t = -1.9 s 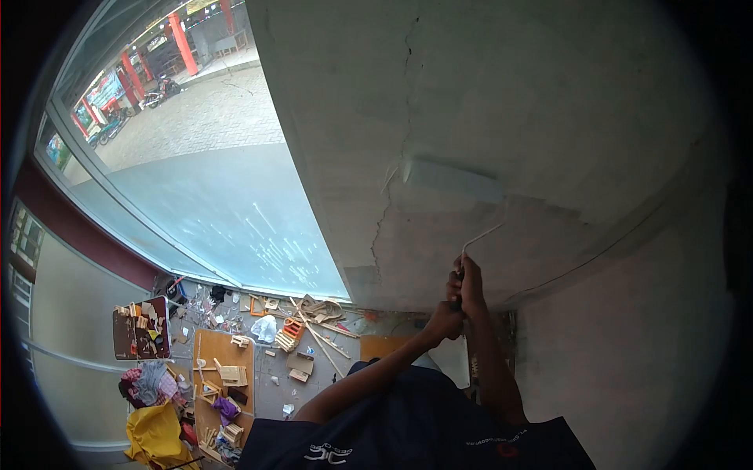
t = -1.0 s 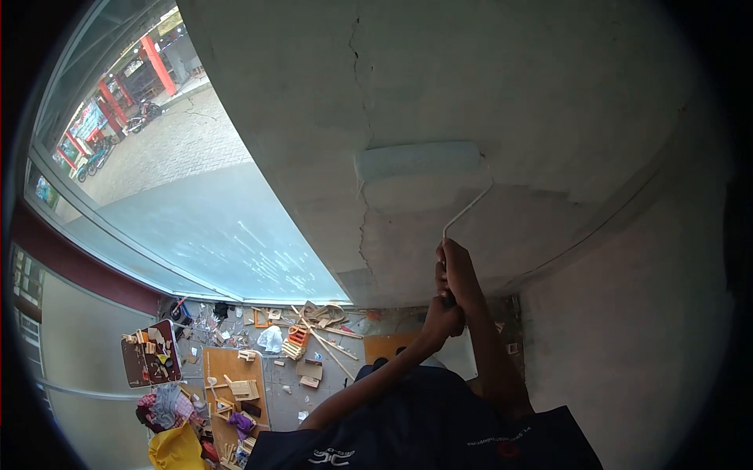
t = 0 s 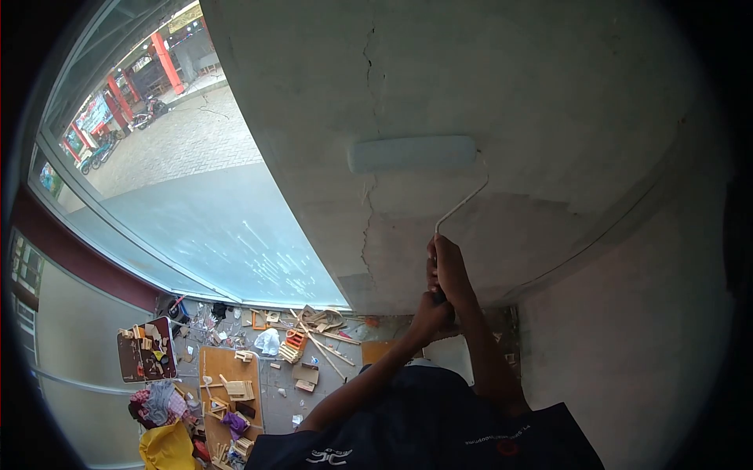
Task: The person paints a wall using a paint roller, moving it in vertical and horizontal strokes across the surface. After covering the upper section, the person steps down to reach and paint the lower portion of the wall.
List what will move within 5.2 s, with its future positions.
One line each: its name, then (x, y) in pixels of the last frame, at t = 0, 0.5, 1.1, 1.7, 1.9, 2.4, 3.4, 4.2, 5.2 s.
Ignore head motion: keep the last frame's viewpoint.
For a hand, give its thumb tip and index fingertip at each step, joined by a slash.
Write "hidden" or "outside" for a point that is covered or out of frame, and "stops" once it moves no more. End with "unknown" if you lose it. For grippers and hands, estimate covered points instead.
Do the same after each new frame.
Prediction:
paint roller: (413, 154) (415, 223) (402, 177) (404, 220) (401, 201) (401, 187) (421, 182) (404, 243) (402, 226)
left hand: (452, 302)/(450, 309) (442, 323)/(438, 328) (438, 308)/(432, 316) (424, 322)/(422, 329) (421, 315)/(417, 324) (420, 311)/(417, 320) (444, 303)/(441, 314) (429, 331)/(428, 334) (427, 323)/(423, 333)
right hand: (439, 236)/(434, 256) (432, 279)/(429, 292) (423, 252)/(420, 270) (417, 277)/(413, 290) (417, 265)/(412, 281) (416, 259)/(411, 277) (438, 254)/(434, 271) (419, 289)/(418, 302) (417, 279)/(414, 294)

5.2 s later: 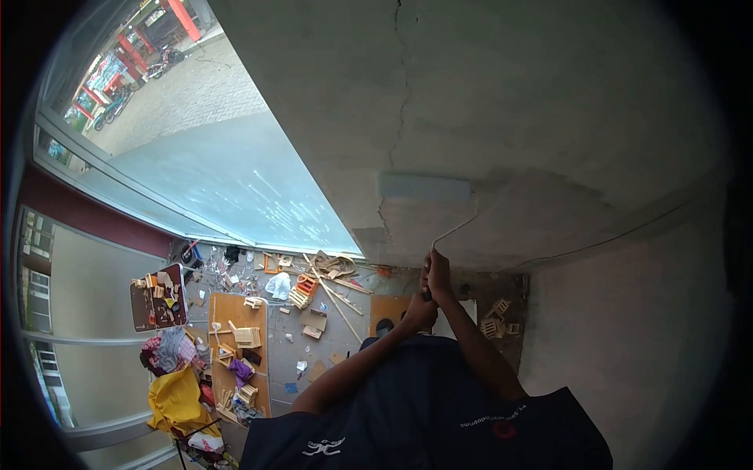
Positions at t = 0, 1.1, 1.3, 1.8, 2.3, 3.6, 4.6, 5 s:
paint roller: (425, 188) (409, 210) (415, 202) (447, 203) (430, 200) (403, 209) (400, 219) (398, 210)
left hand: (439, 298)/(434, 307) (418, 303)/(416, 307) (431, 309)/(430, 309) (471, 328)/(467, 329) (445, 304)/(443, 306) (422, 300)/(421, 306) stops
right hand: (434, 249)/(430, 265) (415, 255)/(412, 269) (424, 259)/(421, 275) (462, 267)/(458, 284) (439, 255)/(436, 271) (420, 257)/(418, 270) (416, 259)/(415, 272) (420, 254)/(418, 267)

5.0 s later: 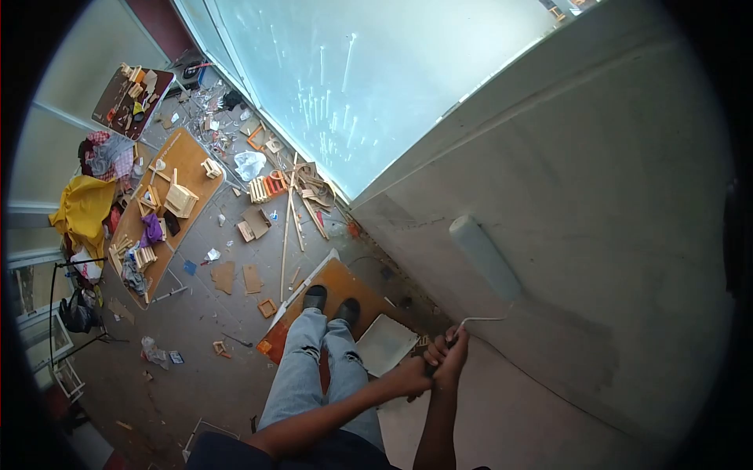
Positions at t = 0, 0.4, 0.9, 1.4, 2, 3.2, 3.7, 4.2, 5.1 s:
paint roller: (486, 257) (441, 253) (520, 260) (470, 251) (438, 251) (463, 256) (466, 255) (429, 250) (454, 251)
left hand: (429, 382)/(421, 385) (409, 337)/(401, 342) (434, 402)/(428, 399) (409, 359)/(401, 359) (399, 337)/(392, 340) (416, 355)/(406, 355) (415, 360)/(406, 357) (401, 326)/(394, 332) (400, 351)/(397, 355)
right hand: (464, 325)/(451, 338) (430, 295)/(422, 305) (486, 344)/(468, 358) (443, 311)/(429, 321) (421, 295)/(413, 303) (442, 310)/(432, 321) (445, 314)/(433, 325) (419, 288)/(412, 297) (436, 308)/(424, 319)

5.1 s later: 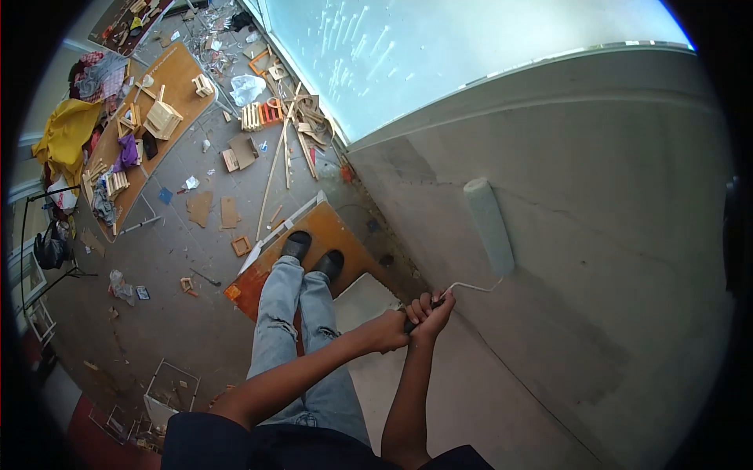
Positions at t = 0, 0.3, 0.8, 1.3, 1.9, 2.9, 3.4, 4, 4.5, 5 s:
paint roller: (489, 227) (513, 255) (520, 252) (535, 254) (527, 248) (485, 225) (467, 221) (457, 218) (446, 216) (437, 219)
left hand: (403, 337)/(397, 340) (418, 375)/(407, 365) (420, 369)/(412, 360) (433, 379)/(422, 369) (429, 374)/(419, 369) (415, 338)/(405, 343) (405, 322)/(398, 328) (398, 324)/(394, 328) (395, 312)/(392, 318) (397, 313)/(394, 320)
right hand: (454, 290)/(437, 301) (469, 324)/(450, 336) (474, 320)/(457, 332) (488, 329)/(469, 342) (484, 323)/(466, 336) (456, 287)/(441, 297) (446, 274)/(432, 285) (441, 275)/(430, 288) (436, 265)/(426, 277) (431, 270)/(423, 281)

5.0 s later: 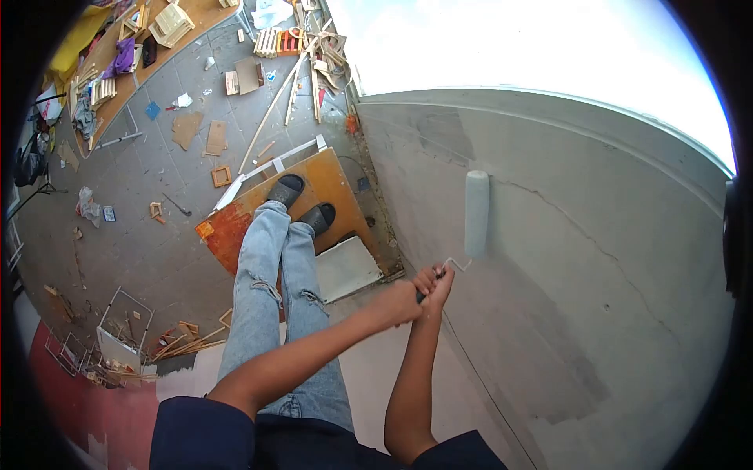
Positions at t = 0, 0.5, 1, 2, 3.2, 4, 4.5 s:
paint roller: (476, 214) (479, 218) (482, 213) (481, 209) (525, 237) (517, 227) (497, 212)
left hand: (416, 308)/(409, 314) (416, 304)/(409, 310) (415, 301)/(407, 309) (417, 296)/(411, 302) (444, 353)/(435, 355) (424, 322)/(416, 315) (412, 305)/(403, 298)
right hand: (449, 262)/(439, 273) (452, 260)/(442, 269) (454, 258)/(443, 267) (456, 254)/(444, 263) (492, 299)/(480, 311) (471, 283)/(455, 291) (464, 265)/(444, 269)

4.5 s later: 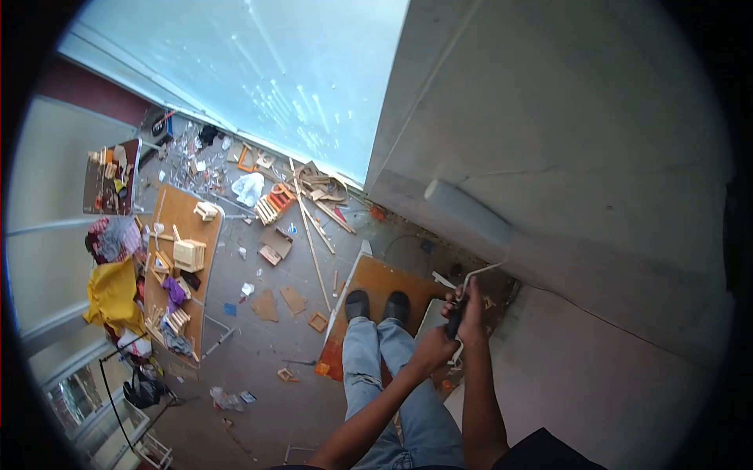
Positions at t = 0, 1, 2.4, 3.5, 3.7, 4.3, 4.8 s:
paint roller: (468, 214) (498, 219) (503, 211) (495, 211) (514, 208) (434, 211) (492, 208)
left hand: (454, 341)/(448, 339) (456, 348)/(452, 338) (453, 347)/(449, 339) (453, 357)/(451, 351) (464, 368)/(462, 358) (426, 313)/(425, 315) (465, 367)/(459, 363)
right hand: (476, 279)/(462, 295) (497, 278)/(485, 292) (496, 275)/(483, 290) (501, 277)/(490, 293) (514, 283)/(502, 298) (449, 245)/(443, 257) (501, 272)/(491, 293)

